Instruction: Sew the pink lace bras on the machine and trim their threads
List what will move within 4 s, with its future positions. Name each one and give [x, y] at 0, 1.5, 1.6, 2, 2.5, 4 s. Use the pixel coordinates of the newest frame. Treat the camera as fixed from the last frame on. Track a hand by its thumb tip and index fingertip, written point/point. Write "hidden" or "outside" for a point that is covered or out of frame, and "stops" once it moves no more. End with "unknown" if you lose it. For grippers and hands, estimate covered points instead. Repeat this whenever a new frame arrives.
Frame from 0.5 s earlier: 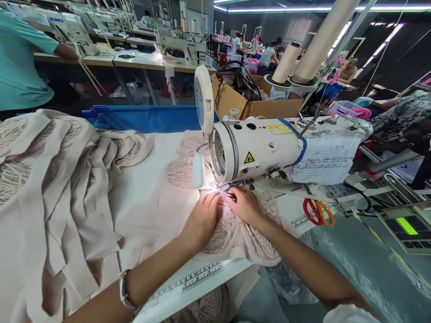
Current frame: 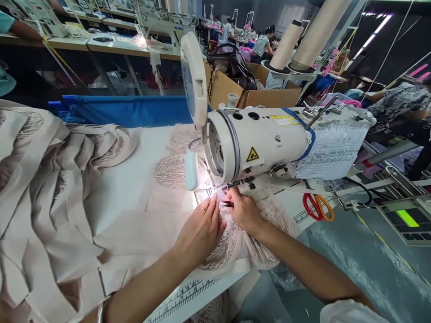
pink lace bra: [237, 239] [236, 241] [236, 241] [237, 243] [232, 236] [229, 227]
left hand: [225, 219]/[220, 200] [221, 217]/[218, 196] [221, 217]/[218, 196] [215, 224]/[222, 209] [204, 212]/[217, 203] [219, 217]/[220, 215]
right hand: [227, 201]/[225, 199] [228, 203]/[221, 194] [228, 203]/[222, 195] [228, 205]/[217, 194] unknown

